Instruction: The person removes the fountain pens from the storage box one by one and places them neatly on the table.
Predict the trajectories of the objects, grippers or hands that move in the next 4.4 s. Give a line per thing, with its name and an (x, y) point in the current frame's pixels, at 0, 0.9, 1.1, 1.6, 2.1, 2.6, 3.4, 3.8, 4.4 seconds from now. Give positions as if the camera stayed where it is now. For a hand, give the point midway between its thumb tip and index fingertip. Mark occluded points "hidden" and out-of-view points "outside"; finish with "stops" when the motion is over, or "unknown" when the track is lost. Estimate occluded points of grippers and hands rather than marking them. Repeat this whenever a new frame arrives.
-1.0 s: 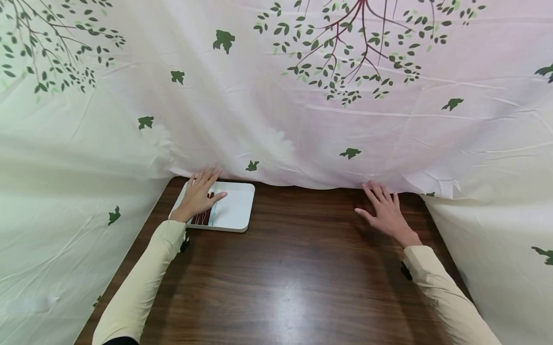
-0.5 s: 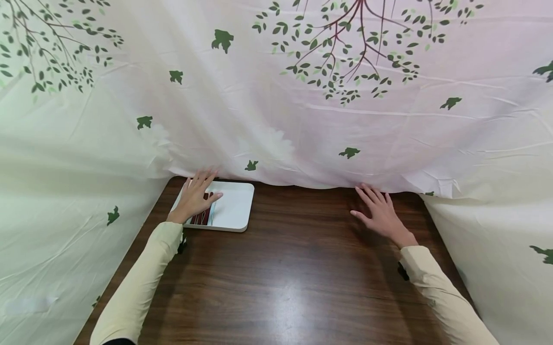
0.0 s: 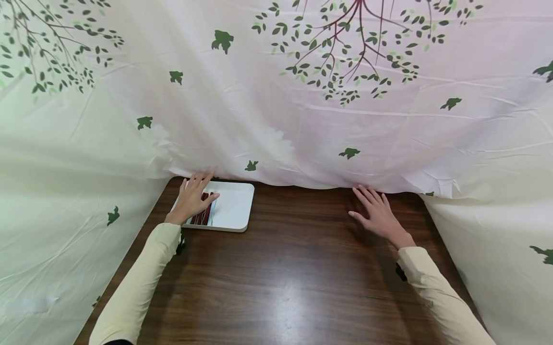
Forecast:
left hand: (217, 184) (211, 187) (209, 188) (207, 188) (202, 190) (194, 190) (180, 194) (177, 196) (179, 202)
right hand: (358, 202) (347, 203) (344, 202) (339, 202) (333, 202) (330, 203) (322, 204) (322, 204) (318, 206)

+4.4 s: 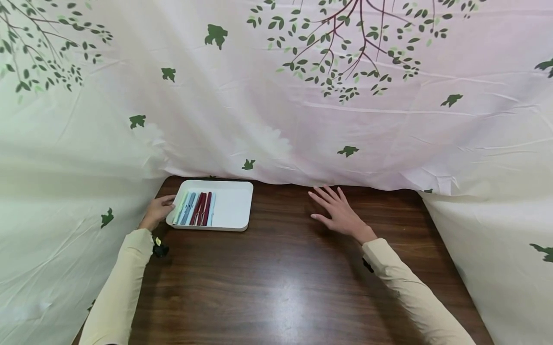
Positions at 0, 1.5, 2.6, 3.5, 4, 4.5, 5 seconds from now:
white plastic tray: (211, 205) (221, 207) (228, 207) (235, 207) (239, 207) stops
left hand: (175, 202) (185, 201) (192, 202) (198, 202) (203, 203) stops
right hand: (316, 205) (309, 206) (307, 209) (304, 210) (302, 212) (300, 211) (296, 212)

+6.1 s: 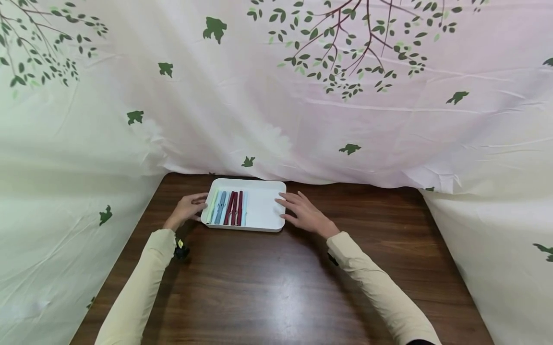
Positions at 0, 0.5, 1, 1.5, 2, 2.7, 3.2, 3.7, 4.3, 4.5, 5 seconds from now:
pale blue fountain pen: (245, 208) (245, 208) (245, 208) (245, 208) (245, 208) (245, 208) (249, 204) (256, 203) (256, 204) (258, 205) (265, 202)
right hand: (282, 209) (276, 210) (272, 208) (265, 202) (260, 202) (251, 205) (246, 209) (252, 214) (259, 204) (261, 205) (265, 203)

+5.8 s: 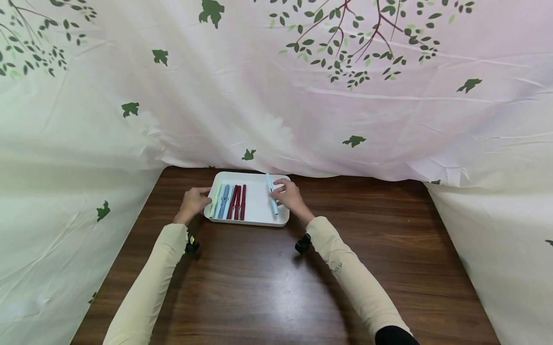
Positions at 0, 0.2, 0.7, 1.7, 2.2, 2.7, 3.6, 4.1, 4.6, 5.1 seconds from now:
pale blue fountain pen: (272, 195) (277, 193) (291, 190) (304, 197) (306, 200) stops
right hand: (275, 190) (280, 188) (294, 187) (309, 193) (310, 196) (310, 198) (311, 194) (312, 189) (306, 181) (303, 171)

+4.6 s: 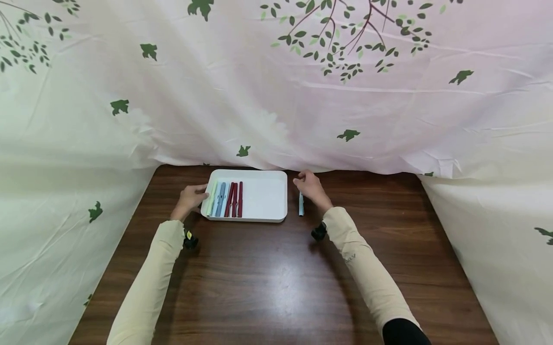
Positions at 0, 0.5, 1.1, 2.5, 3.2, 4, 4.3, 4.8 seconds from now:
dark red fountain pen: (240, 199) (240, 199) (240, 199) (240, 199) (248, 200) (253, 200) (255, 201) (258, 200)
right hand: (301, 177) (298, 167) (287, 172) (254, 192) (249, 203) (254, 200) (258, 204) (260, 201)

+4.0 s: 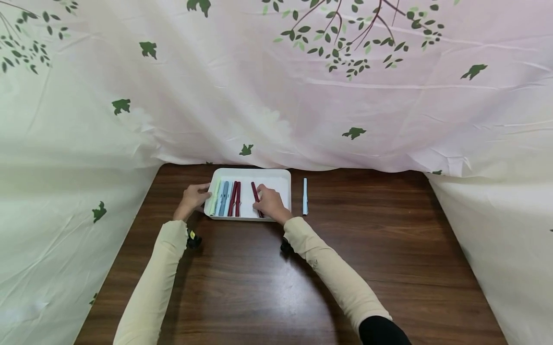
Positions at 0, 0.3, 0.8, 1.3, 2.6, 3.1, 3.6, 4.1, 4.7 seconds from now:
dark red fountain pen: (257, 199) (258, 200) (262, 199) (263, 201) (279, 191) (294, 189) (304, 191) (312, 196) (312, 198)
right hand: (258, 199) (262, 204) (264, 200) (267, 205) (282, 188) (299, 185) (310, 187) (319, 191) (319, 194)

